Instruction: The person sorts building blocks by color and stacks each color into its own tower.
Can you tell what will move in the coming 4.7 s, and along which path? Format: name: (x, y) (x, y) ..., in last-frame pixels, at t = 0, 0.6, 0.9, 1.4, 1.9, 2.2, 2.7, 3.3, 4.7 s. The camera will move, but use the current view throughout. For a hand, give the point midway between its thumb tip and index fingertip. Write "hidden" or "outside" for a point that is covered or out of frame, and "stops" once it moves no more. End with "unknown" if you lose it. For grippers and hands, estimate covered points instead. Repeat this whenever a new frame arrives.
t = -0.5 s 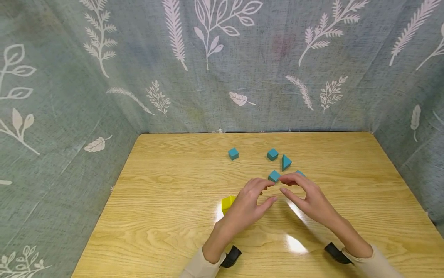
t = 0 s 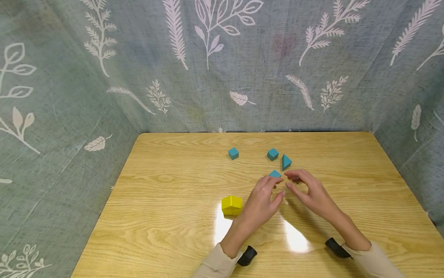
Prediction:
teal cube block: (275, 175) (275, 175) (278, 176) (276, 176) (276, 180) (279, 183) (283, 191) (282, 203) (281, 205)
left hand: (279, 187) (277, 178) (274, 177) (270, 177) (271, 181) (274, 185) (277, 193) (278, 205) (276, 208)
right hand: (282, 181) (278, 175) (273, 174) (270, 176) (274, 180) (277, 184) (279, 193) (277, 204) (293, 178)

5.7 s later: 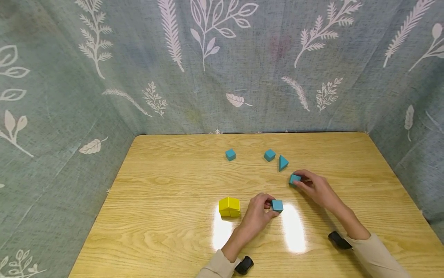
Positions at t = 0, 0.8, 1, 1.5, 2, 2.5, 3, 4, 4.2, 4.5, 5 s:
teal cube block: (295, 180) (292, 198) (291, 203) (288, 205) stops
right hand: (289, 179) (286, 199) (284, 204) (280, 207) (280, 202) unknown

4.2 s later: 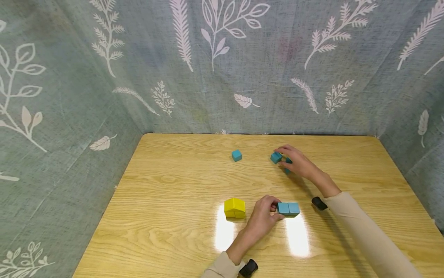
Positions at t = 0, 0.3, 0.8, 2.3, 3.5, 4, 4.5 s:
teal cube block: (276, 158) (276, 160) (277, 162) (291, 192) (286, 205) stops
right hand: (272, 158) (271, 160) (273, 163) (287, 194) (280, 207) (280, 208) (282, 194)

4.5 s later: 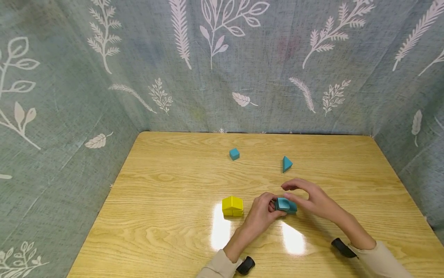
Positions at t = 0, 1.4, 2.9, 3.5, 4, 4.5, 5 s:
teal cube block: (234, 154) (234, 154) (234, 154) (237, 157) (242, 157) (249, 160) (258, 165)
right hand: (280, 192) (257, 158) (231, 153) (232, 158) (237, 158) (244, 162) (254, 167)

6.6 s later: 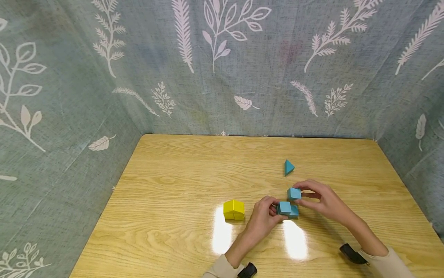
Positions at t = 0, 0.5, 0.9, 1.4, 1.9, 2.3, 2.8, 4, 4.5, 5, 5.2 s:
teal cube block: (294, 194) (296, 205) stops
teal triangular block: (289, 168) (289, 168) (289, 168) (289, 168) (289, 168) (289, 168) (289, 168) (282, 170) (288, 175) (293, 182) (292, 188)
right hand: (290, 196) (291, 207) (290, 209) (290, 209) (292, 189) (292, 177) (289, 165) (278, 172) (284, 176) (289, 184) (288, 189)

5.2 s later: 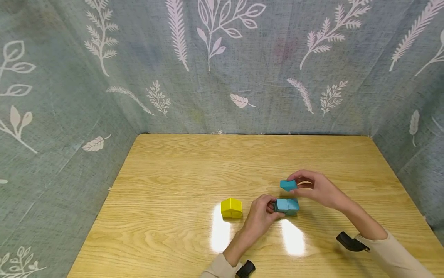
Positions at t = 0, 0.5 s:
teal triangular block: (289, 185) (287, 198)
right hand: (285, 187) (283, 201)

